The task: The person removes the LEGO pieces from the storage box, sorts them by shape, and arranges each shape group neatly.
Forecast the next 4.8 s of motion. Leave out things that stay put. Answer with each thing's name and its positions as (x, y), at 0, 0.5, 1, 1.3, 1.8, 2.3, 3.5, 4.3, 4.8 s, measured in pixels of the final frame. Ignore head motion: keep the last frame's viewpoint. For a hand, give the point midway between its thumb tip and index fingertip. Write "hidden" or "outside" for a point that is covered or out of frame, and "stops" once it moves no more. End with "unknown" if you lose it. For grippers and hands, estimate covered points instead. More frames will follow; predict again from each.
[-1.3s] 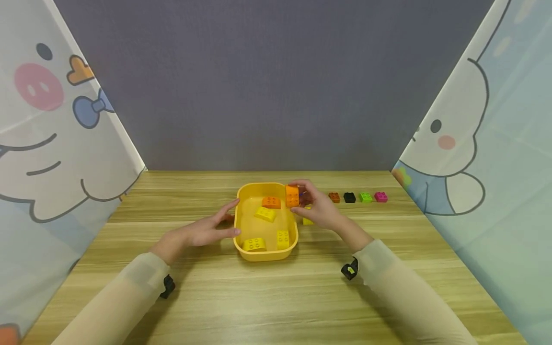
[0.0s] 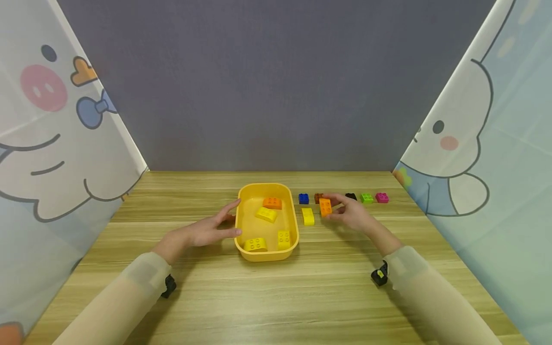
right hand: (326, 209) (324, 217) (324, 216) (325, 216) (327, 212) (309, 203) (253, 242) (255, 243) (259, 246)

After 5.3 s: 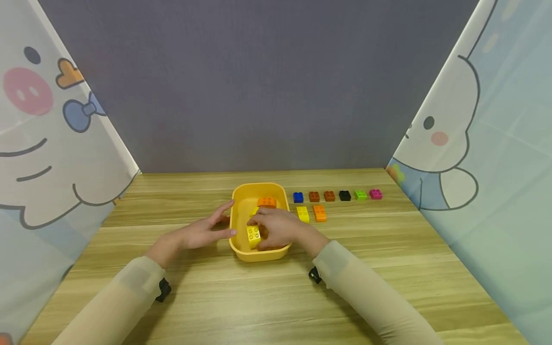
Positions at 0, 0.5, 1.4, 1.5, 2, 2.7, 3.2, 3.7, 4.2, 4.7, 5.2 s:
yellow rectangular LEGO brick: (254, 236) (252, 225) (297, 199) (304, 199) (328, 200) (337, 211) stops
right hand: (249, 240) (248, 229) (296, 200) (303, 200) (330, 202) (339, 211) (338, 213) (338, 213) (340, 212) (337, 208) (310, 208)

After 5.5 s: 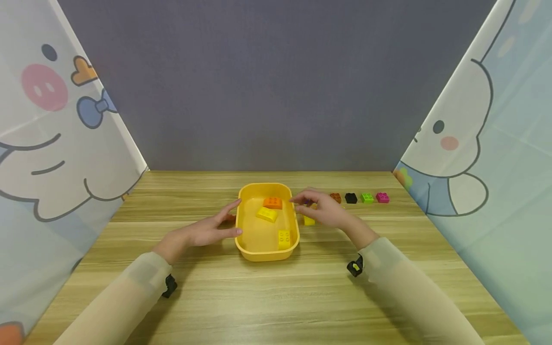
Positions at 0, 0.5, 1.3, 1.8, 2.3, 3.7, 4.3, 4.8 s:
yellow rectangular LEGO brick: (284, 239) (284, 239) (284, 239) (278, 239) (273, 235) (282, 202) (334, 199) (358, 202)
right hand: (293, 207) (270, 221) (269, 237) (267, 238) (267, 238) (279, 205) (334, 201) (360, 205)

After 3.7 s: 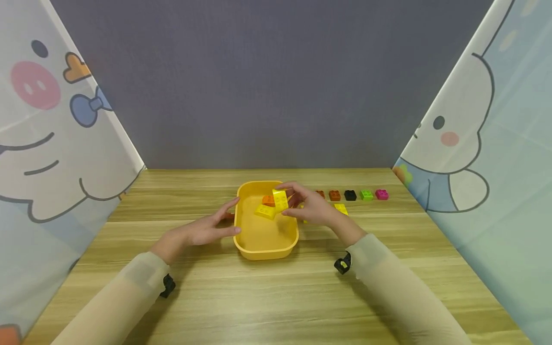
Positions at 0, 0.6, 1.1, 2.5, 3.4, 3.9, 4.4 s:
yellow rectangular LEGO brick: (280, 200) (333, 197) (357, 200) (357, 210) stops
right hand: (278, 203) (333, 199) (359, 203) (361, 212) (331, 200) (286, 192) (263, 204)

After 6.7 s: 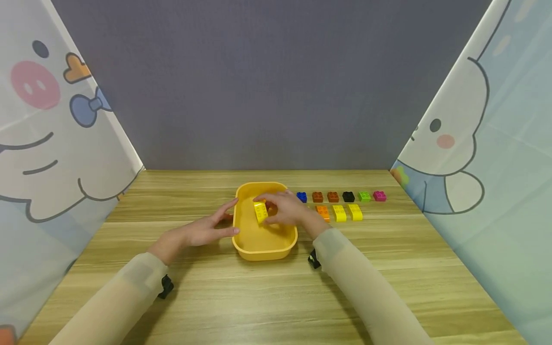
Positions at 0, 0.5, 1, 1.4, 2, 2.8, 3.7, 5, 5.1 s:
yellow rectangular LEGO brick: (260, 212) (265, 196) (315, 189) (354, 195) (375, 205) (373, 210) stops
right hand: (255, 214) (261, 198) (312, 191) (353, 196) (378, 207) (377, 211) (377, 212) (294, 197) (287, 196)

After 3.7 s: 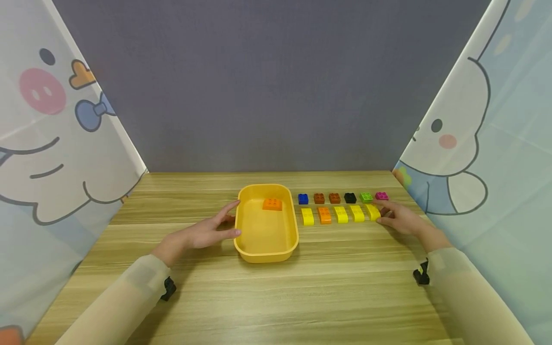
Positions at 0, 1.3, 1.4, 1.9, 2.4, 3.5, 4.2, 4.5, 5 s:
orange rectangular LEGO brick: (273, 204) (273, 204) (273, 204) (273, 204) (271, 204) (266, 215) (264, 211) (264, 200) (292, 196)
right hand: (378, 213) (295, 198) (288, 198) (266, 197) (265, 205) (263, 217) (260, 211) (262, 202) (291, 199)

